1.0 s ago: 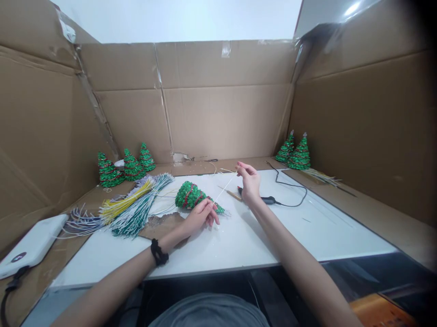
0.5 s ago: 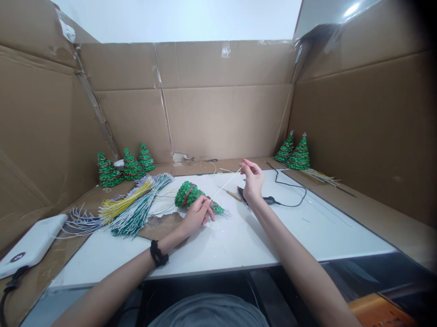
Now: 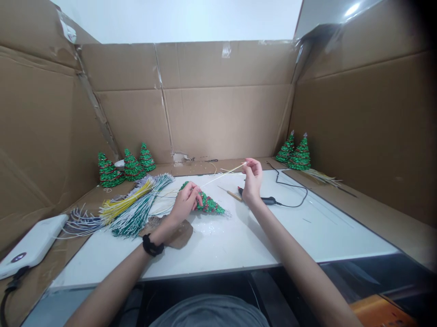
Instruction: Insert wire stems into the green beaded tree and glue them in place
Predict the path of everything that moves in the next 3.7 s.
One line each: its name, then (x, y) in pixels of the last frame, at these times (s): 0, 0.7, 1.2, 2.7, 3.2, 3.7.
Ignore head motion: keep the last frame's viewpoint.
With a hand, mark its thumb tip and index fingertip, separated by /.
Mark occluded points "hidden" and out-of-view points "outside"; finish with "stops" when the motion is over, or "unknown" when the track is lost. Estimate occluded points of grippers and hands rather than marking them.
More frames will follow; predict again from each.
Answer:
thin yellow-white wire stem: (221, 176) (227, 192) (239, 190) (243, 193) (242, 194) (240, 197)
left hand: (200, 187)/(199, 193) (201, 193)/(198, 203) (183, 182)/(177, 193) (185, 189)/(187, 188) stops
right hand: (245, 166)/(247, 161) (205, 192)/(203, 196) (211, 184)/(210, 186) (216, 184)/(215, 186) (215, 186)/(213, 188) (214, 192)/(212, 195)

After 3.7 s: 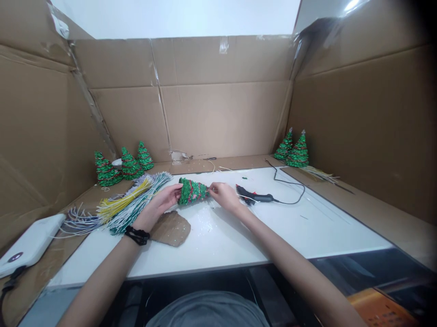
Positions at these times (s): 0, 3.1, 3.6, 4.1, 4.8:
left hand: (185, 186)/(187, 184) (194, 199)/(201, 195) (192, 198)/(198, 195) stops
right hand: (212, 191)/(210, 193) (216, 194)/(211, 192) (217, 195)/(218, 201) (211, 193)/(211, 195) (219, 193)/(217, 199)

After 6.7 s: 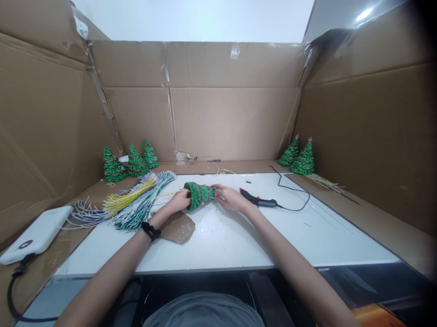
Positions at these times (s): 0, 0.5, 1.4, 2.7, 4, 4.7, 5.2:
small brown cardboard piece: (178, 228) (178, 228) (178, 228) (178, 228) (175, 235) (174, 236) (173, 239)
right hand: (217, 197)/(214, 202) (218, 198)/(218, 204) (215, 198)/(215, 203) (217, 200)/(216, 204) (213, 190)/(215, 194) stops

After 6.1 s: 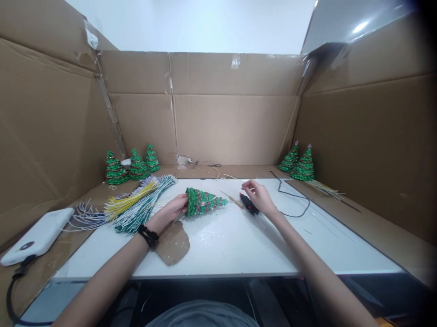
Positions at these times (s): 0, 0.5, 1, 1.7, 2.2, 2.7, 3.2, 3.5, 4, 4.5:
black hot glue gun: (250, 204) (250, 204) (250, 204) (252, 205) (243, 198) (238, 209) (236, 209) (236, 209) (237, 209) (245, 199)
right hand: (245, 187)/(244, 189) (254, 194)/(253, 197) (257, 195)/(254, 195) (259, 198)/(252, 199) (247, 206)/(243, 200) (234, 213)/(243, 215) (232, 212)/(241, 215) (232, 212)/(242, 215) (232, 212)/(242, 215) (240, 201)/(248, 206)

